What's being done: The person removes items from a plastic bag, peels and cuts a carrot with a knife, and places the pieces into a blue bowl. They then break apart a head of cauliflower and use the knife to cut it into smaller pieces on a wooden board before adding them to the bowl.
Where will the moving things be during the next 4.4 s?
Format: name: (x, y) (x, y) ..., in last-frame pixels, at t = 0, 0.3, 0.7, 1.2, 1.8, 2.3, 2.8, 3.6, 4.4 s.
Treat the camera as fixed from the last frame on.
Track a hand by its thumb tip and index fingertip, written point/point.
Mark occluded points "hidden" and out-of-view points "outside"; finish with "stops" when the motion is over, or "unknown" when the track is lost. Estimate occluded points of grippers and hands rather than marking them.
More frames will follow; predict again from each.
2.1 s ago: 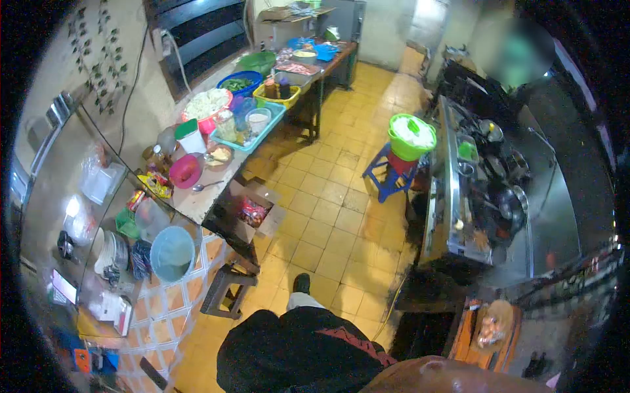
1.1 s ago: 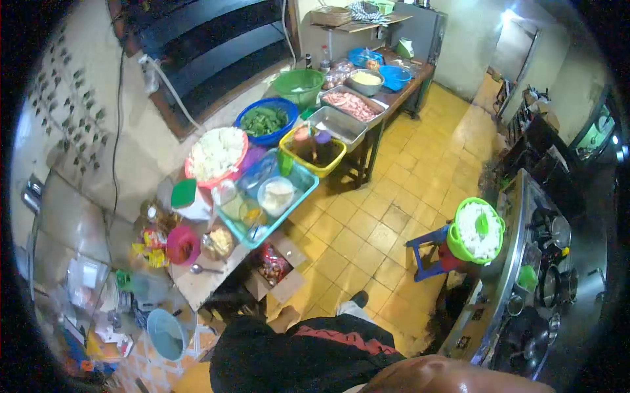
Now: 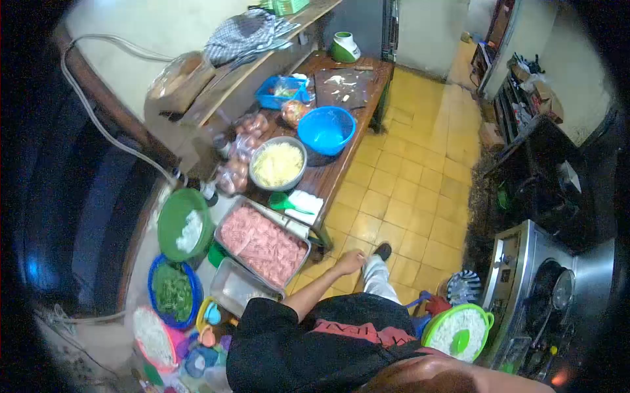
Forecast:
clear plastic bag of baby corn: (282, 90) (282, 90) (282, 90) (282, 90) (282, 90) (289, 82) (296, 73) (347, 79) (355, 66)
left hand: (365, 259)/(363, 255) (390, 196)/(389, 194) (374, 112)/(369, 110) (344, 97)/(337, 92) (341, 93)/(336, 93) (282, 79)/(277, 80) (290, 66)/(288, 66) (342, 65)/(332, 67) (351, 61)/(344, 63)
right hand: (424, 306)/(424, 307) (421, 244)/(421, 246) (433, 148)/(433, 150) (423, 132)/(424, 134) (352, 62)/(349, 59) (362, 63)/(360, 57) (345, 66)/(341, 65) (345, 66)/(341, 71) (348, 44)/(347, 43)

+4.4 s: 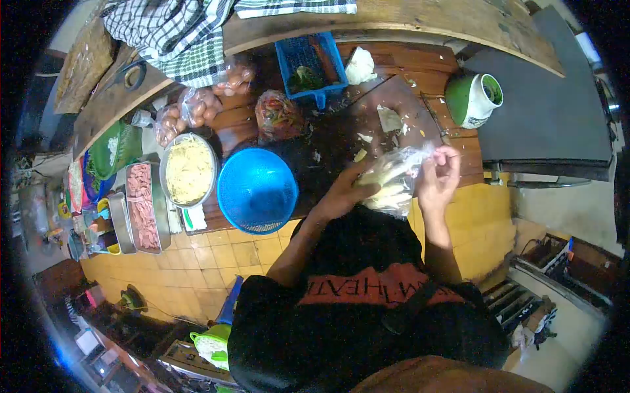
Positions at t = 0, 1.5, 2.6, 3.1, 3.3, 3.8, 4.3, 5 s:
clear plastic bag of baby corn: (394, 179) (350, 99) (304, 57) stops
whole baby corn: hidden (459, 149) (379, 164) (369, 188) (368, 188) (369, 202) (380, 272) (354, 353)
left hand: (379, 185)/(380, 160) (346, 122)/(349, 108) (377, 184)/(373, 165) (374, 191)/(366, 182) (371, 192)/(369, 186) (371, 204)/(371, 195) (382, 276)/(383, 273) (356, 372)/(352, 365)
right hand: (429, 153)/(432, 150) (480, 155)/(477, 152) (381, 175)/(377, 164) (373, 201)/(368, 193) (375, 198)/(369, 190) (381, 202)/(376, 198) (388, 265)/(382, 264) (352, 337)/(350, 338)

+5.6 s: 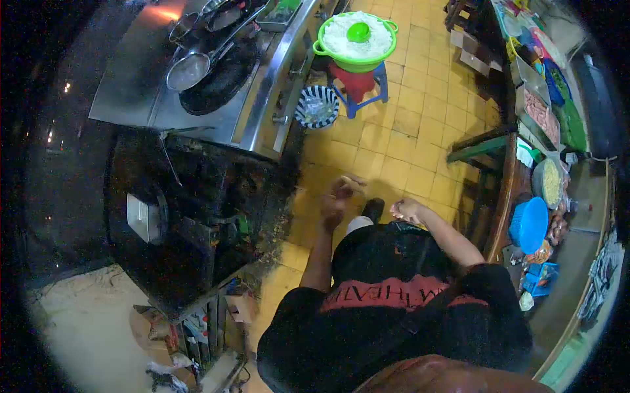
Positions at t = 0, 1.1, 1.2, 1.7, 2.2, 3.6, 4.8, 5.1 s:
whole baby corn: (397, 209) (477, 262) (480, 275) (508, 275) stops
wooden-handled kitchen knife: (470, 340) (470, 340) (470, 340) (476, 336) (485, 321) (475, 290) stops
left hand: (357, 191)/(360, 181) (476, 252)/(474, 250) (486, 275)/(486, 275) (507, 289)/(509, 281) (508, 293)/(510, 290) (497, 289)/(501, 291) (497, 284)/(502, 287) (501, 283)/(504, 286)
right hand: (393, 205)/(391, 207) (486, 273)/(487, 271) (489, 287)/(489, 285) (478, 340)/(485, 343) (485, 329)/(487, 332) (476, 299)/(483, 299) stops

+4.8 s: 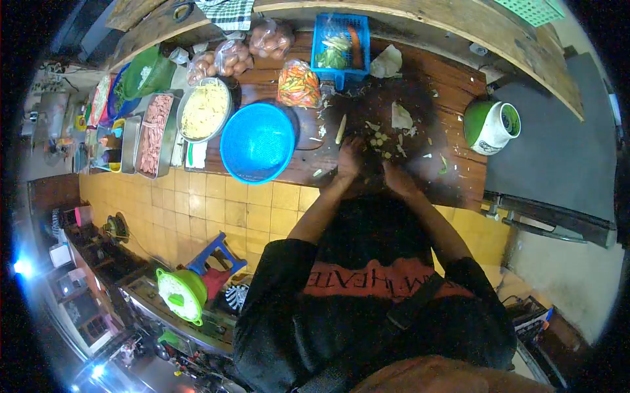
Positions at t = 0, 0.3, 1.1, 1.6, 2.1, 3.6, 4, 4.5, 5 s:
whole baby corn: (341, 129) (341, 129) (347, 128) (366, 147) (366, 149) (362, 159) (364, 157) hidden hidden
wooden-handled kitchen knife: (377, 155) (378, 156) (384, 147) (380, 152) (381, 153) (380, 164) (380, 162) (409, 159) (431, 162)
left hand: (360, 148)/(364, 138) (357, 148)/(361, 140) (348, 138)/(344, 127) (367, 155)/(366, 143) (370, 160)/(365, 142) (361, 160)/(362, 154) (365, 159)/(363, 150) (392, 146)/(381, 121) (385, 139)/(385, 130)
right hand: (384, 170)/(382, 155) (383, 170)/(383, 160) (390, 160)/(391, 147) (385, 160)/(386, 151) (392, 160)/(390, 150) (387, 180)/(388, 165) (391, 179)/(394, 173) (411, 170)/(417, 165) (425, 182)/(428, 175)

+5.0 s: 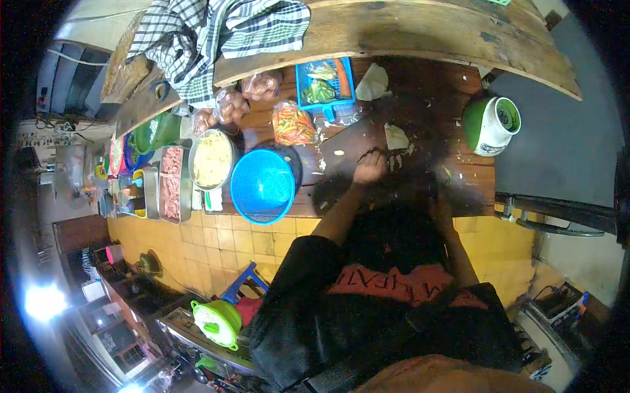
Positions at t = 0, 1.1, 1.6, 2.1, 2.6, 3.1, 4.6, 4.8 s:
wooden-handled kitchen knife: (433, 177) (415, 176) (419, 176) (421, 176) (422, 175) (408, 161) (381, 161) (383, 162)
pale cabbage chunk: (396, 137) (396, 137) (396, 137) (396, 137) (397, 138) (381, 165) (375, 164) (376, 163)
handful of baby corn slices: (375, 159) (270, 190) stops
left hand: (382, 162)/(381, 154) (258, 178)/(254, 180) (353, 178)/(356, 168) (271, 172)/(270, 172) (382, 146)/(387, 131) (385, 174)/(378, 150) (373, 175)/(367, 164) (371, 172)/(367, 162)
right hand: (430, 197)/(433, 190) (417, 188)/(422, 181) (417, 190)/(422, 185) (420, 187)/(427, 179) (422, 189)/(427, 185) (414, 182)/(418, 174) (396, 174)/(390, 163) (401, 176)/(398, 169)

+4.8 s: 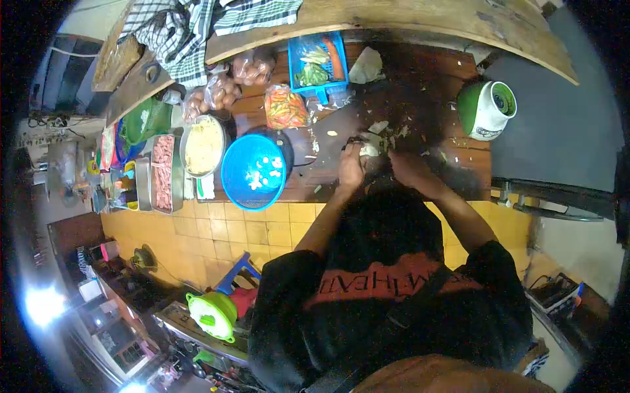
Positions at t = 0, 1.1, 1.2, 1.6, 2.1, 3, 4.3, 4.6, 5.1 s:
wooden-handled kitchen knife: (378, 143) (372, 141) (372, 142) (369, 142) (382, 156) (402, 172) (448, 151) (434, 147) (415, 151)
pale cabbage chunk: (370, 145) (366, 148) (366, 147) (363, 144) (346, 173) hidden hidden hidden hidden
handful of chopped cabbage: (380, 127) (380, 127) (380, 127) (380, 127) (380, 127) (380, 127) (373, 132) (310, 128) (245, 171)
left hand: (365, 154)/(361, 144) (364, 150)/(360, 140) (364, 150)/(360, 142) (361, 149)/(359, 141) (339, 182)/(331, 172) (275, 306)/(276, 302) (378, 126)/(378, 117) (318, 125)/(306, 119) (247, 167)/(236, 165)
right hand: (397, 158)/(393, 151) (390, 162)/(390, 153) (390, 164)/(387, 153) (388, 161)/(387, 149) (398, 166)/(387, 159) (384, 164)/(388, 149) (437, 172)/(443, 165) (429, 166)/(434, 157) (414, 166)/(417, 158)

